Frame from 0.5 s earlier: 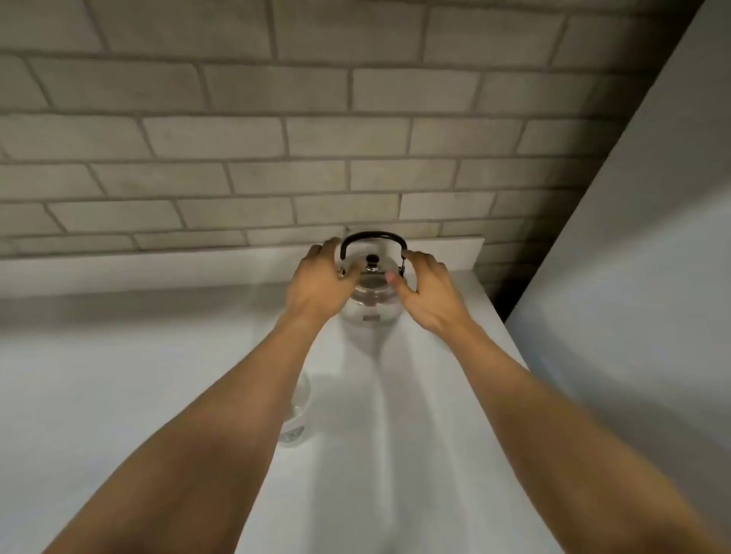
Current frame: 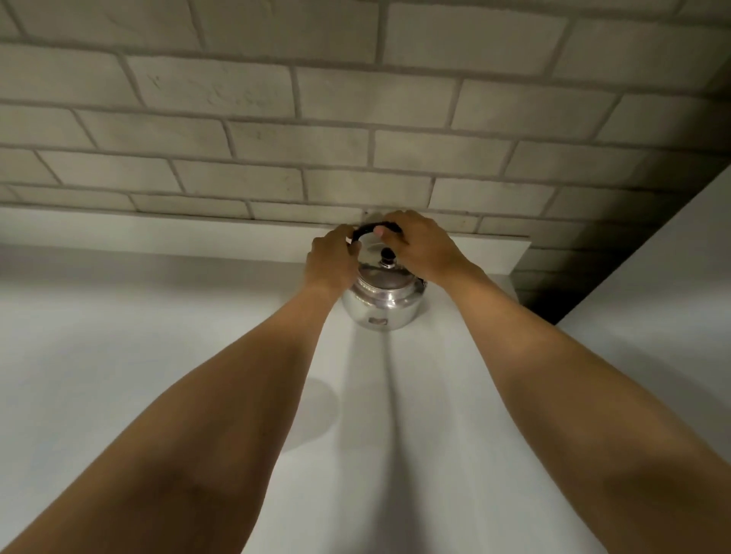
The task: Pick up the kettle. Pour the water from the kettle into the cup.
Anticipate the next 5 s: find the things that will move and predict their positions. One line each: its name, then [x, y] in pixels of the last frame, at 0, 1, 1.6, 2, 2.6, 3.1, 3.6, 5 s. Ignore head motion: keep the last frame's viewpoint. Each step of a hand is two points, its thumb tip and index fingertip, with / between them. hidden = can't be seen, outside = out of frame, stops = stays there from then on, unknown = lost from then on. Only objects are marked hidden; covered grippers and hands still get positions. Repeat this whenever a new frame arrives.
silver kettle with black handle: [385, 288] [408, 386] [381, 444] [378, 456] [376, 452] [404, 442] [416, 433] [416, 408]
left hand: [355, 240]/[354, 236] [408, 435]/[391, 350] [382, 471]/[357, 386] [370, 478]/[344, 391] [363, 463]/[334, 375] [381, 459]/[353, 371] [384, 453]/[355, 365] [383, 433]/[356, 351]
right hand: [381, 228]/[381, 228] [395, 296]/[447, 321] [321, 369]/[383, 380] [257, 390]/[313, 368] [194, 405]/[277, 359] [215, 394]/[284, 355] [221, 388]/[285, 351] [212, 375]/[277, 332]

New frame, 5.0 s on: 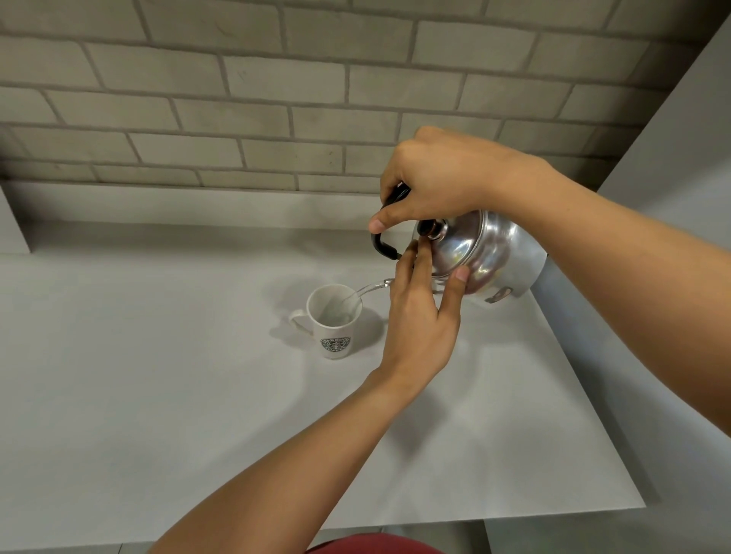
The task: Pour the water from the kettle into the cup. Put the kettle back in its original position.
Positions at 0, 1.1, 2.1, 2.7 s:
silver kettle with black handle: [477, 247] [455, 293] [440, 259] [413, 234]
left hand: [458, 264]/[429, 233] [451, 306]/[425, 263] [409, 219]/[409, 216] [387, 199]/[389, 206]
right hand: [365, 226]/[388, 214] [401, 237]/[416, 232] [483, 231]/[470, 221] [446, 210]/[438, 210]

